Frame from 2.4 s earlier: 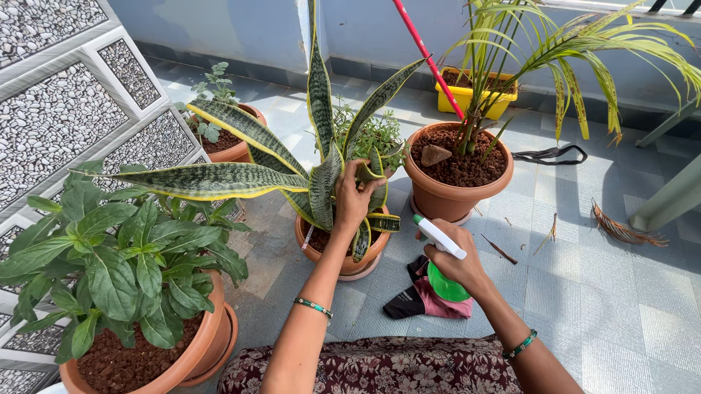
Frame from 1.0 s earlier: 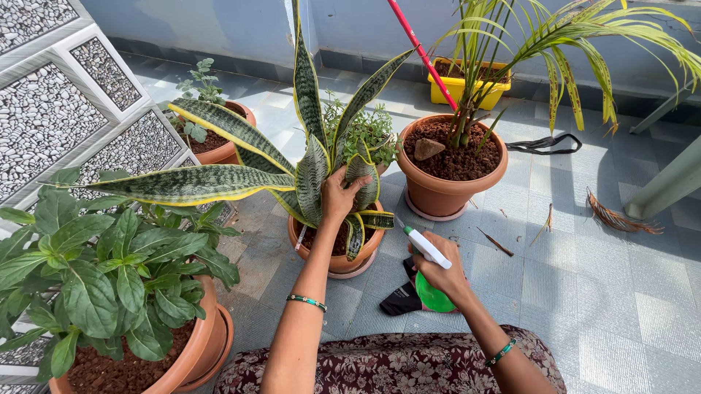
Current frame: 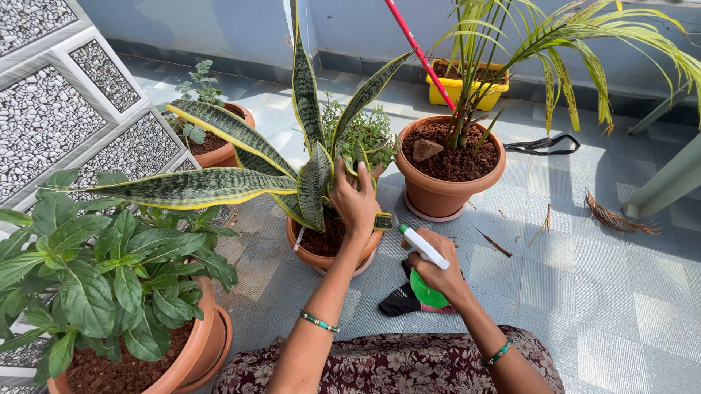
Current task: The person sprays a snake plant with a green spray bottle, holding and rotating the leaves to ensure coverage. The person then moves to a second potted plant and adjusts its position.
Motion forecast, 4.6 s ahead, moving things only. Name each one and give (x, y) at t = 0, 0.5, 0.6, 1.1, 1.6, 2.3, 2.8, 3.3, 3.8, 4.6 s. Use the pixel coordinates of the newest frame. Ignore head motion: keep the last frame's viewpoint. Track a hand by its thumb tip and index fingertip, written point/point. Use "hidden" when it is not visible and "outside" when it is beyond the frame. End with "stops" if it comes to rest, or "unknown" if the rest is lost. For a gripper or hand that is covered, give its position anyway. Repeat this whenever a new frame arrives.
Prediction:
green spray bottle with white trigger: (428, 277) (453, 288) (455, 286) (455, 284) (487, 282) (509, 267) (512, 275) stops
left hand: (363, 165)/(341, 156) (388, 231)/(391, 233) (381, 224)/(387, 226) (378, 217)/(389, 217) (386, 233)/(391, 232) (363, 248)/(367, 252) (326, 261)/(314, 266) (296, 235)/(300, 231) (300, 210)/(300, 213) (393, 277)/(397, 279)
right hand: (414, 256)/(408, 246) (425, 268)/(422, 264) (425, 268)/(422, 261) (426, 270)/(421, 263) (474, 256)/(473, 244) (476, 270)/(511, 270) (383, 191)/(379, 203) (386, 232)/(380, 236) (352, 272)/(352, 277) (508, 278)/(566, 251)

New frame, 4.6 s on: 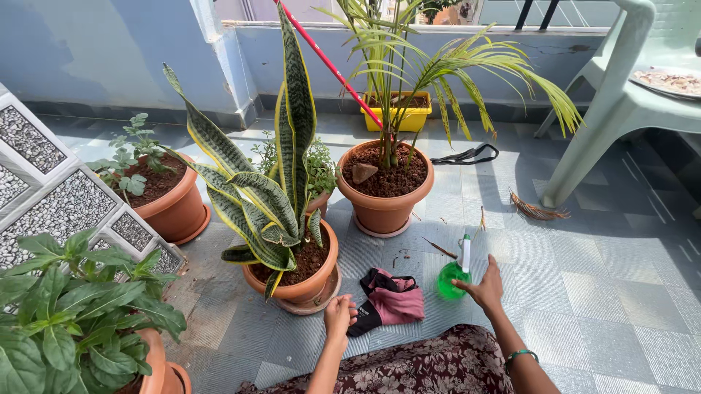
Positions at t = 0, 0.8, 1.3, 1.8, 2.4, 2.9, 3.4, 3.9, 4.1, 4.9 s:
green spray bottle with white trigger: (456, 276) (413, 289) (367, 308) (353, 308) (371, 308) (347, 309) (342, 313) (355, 323) (354, 322) (344, 317)
left hand: (346, 297)/(351, 298) (308, 259)/(282, 253) (274, 225)/(272, 224) (272, 231)/(269, 229) (277, 237)/(266, 228) (261, 204)/(259, 211) (271, 225)/(267, 223) (283, 239)/(273, 240) (284, 239)/(274, 237) (278, 235)/(273, 234)
right hand: (448, 279)/(491, 246) (401, 279)/(390, 260) (351, 301)/(340, 287) (332, 297)/(318, 280) (350, 298)/(342, 286) (327, 293)/(319, 281) (318, 295)/(313, 284) (332, 301)/(325, 293) (332, 304)/(325, 294) (320, 297)/(316, 290)

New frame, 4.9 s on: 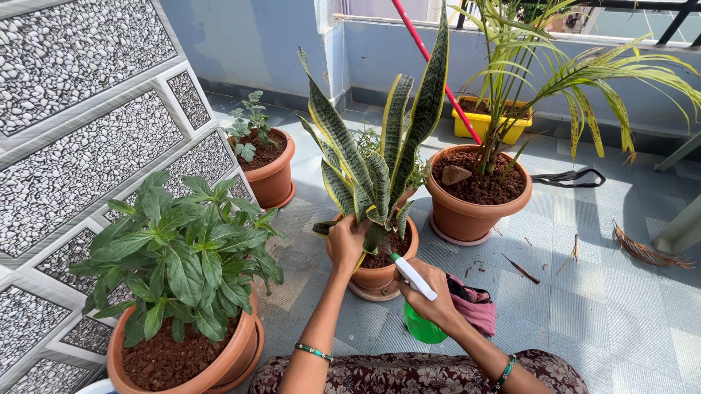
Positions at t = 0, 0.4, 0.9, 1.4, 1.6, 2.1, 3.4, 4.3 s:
green spray bottle with white trigger: (423, 309) (418, 301) (411, 301) (410, 309) (410, 310) (406, 296) (441, 280) (445, 291)
left hand: (368, 221)/(363, 219) (355, 193)/(350, 196) (342, 186)/(338, 200) (359, 233)/(355, 226) (355, 224)/(352, 224) (335, 190)/(335, 186) (383, 157)/(376, 158) (387, 187)/(369, 192)
right hand: (403, 284)/(400, 276) (403, 277)/(396, 265) (394, 277)/(391, 267) (391, 283)/(386, 276) (391, 287)/(386, 278) (393, 276)/(385, 262) (429, 255)/(427, 242) (431, 271)/(424, 257)

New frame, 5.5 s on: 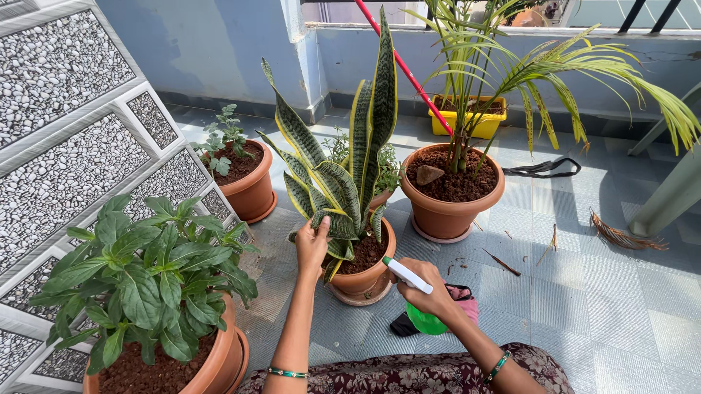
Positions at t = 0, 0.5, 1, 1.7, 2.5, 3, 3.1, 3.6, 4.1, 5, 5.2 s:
green spray bottle with white trigger: (424, 304) (433, 302) (434, 281) (432, 253) (435, 252) (428, 281) (428, 290) (421, 305) (412, 306) stops
left hand: (326, 218)/(325, 215) (363, 244)/(340, 233) (361, 282)/(366, 285) (336, 280)/(335, 282) (299, 262)/(303, 269) (356, 246)/(339, 234) (354, 241)/(338, 226) (355, 237)/(347, 235) (359, 247)/(346, 234) (359, 248)/(342, 230) (360, 237)/(345, 239)
right hand: (403, 286)/(397, 279) (413, 281)/(407, 274) (429, 258)/(432, 248) (428, 246)/(455, 231) (431, 239)/(443, 220) (418, 276)/(411, 249) (413, 284)/(404, 263) (398, 298)/(389, 280) (391, 296)/(382, 279) (393, 294)/(387, 281) (391, 290)/(386, 281)

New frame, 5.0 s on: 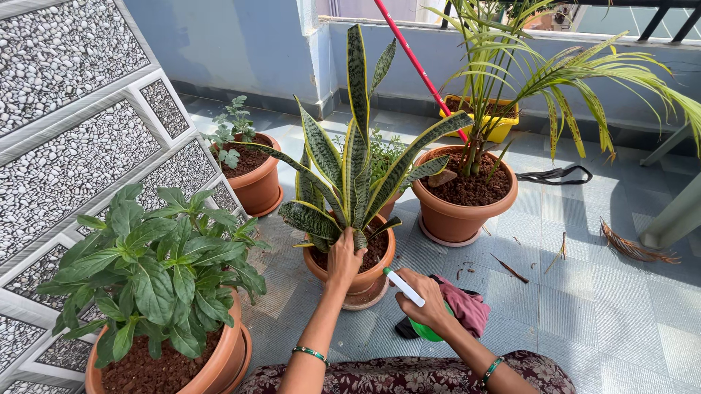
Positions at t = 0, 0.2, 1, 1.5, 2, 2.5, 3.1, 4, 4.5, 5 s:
green spray bottle with white trigger: (424, 310) (424, 310) (401, 279) (386, 257) (376, 249) (388, 259) (408, 292) (420, 247) (423, 217) (425, 221)
left hand: (367, 247)/(351, 227) (370, 235)/(353, 237) (316, 173)/(316, 196) (281, 124)/(290, 119) (279, 118)/(291, 116) (308, 147)/(310, 134) (333, 181)/(320, 166) (337, 100)/(351, 103) (341, 105)/(358, 113) (365, 88)/(359, 88)
right hand: (402, 295)/(396, 282) (400, 292)/(396, 282) (384, 260)/(380, 247) (370, 237)/(362, 221) (360, 228)/(349, 214) (375, 239)/(365, 223) (393, 267)/(387, 255) (414, 228)/(405, 208) (416, 196)/(403, 175) (414, 197)/(403, 178)

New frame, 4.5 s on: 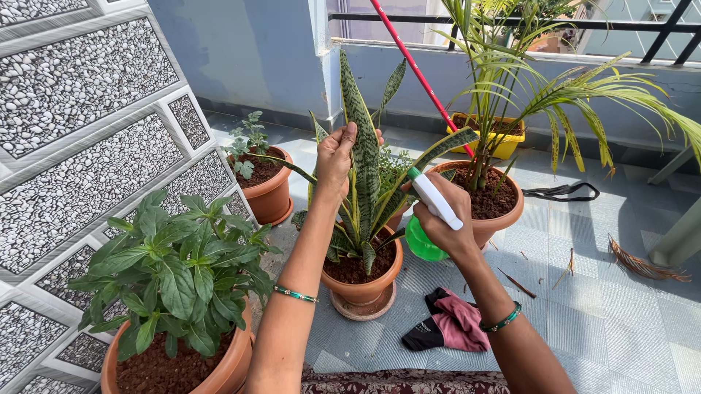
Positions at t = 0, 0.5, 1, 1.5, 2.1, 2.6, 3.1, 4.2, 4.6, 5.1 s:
green spray bottle with white trigger: (428, 227) (430, 230) (434, 233) (435, 274) (428, 302) (427, 315) (428, 323) (515, 308) (517, 308) (523, 309)
snake plant in terracotta pot: (361, 235) (361, 236) (364, 235) (362, 238) (362, 238) (360, 237) (359, 236) (357, 237) (351, 243) (349, 242)
left hand: (352, 124)/(368, 131) (375, 109)/(369, 109) (390, 127)/(385, 118) (384, 181)/(379, 177) (375, 207)/(367, 210) (369, 233)/(364, 234) (378, 254)/(368, 253) (350, 286)/(341, 289) (320, 281)/(323, 280) (328, 285)/(313, 289)
right hand: (421, 208)/(409, 188) (420, 208)/(409, 190) (428, 210)/(420, 196) (422, 251)/(413, 237) (412, 280)/(408, 270) (413, 293)/(405, 284) (411, 303)/(404, 298) (519, 284)/(532, 282) (509, 288)/(530, 286) (424, 277)/(431, 272)

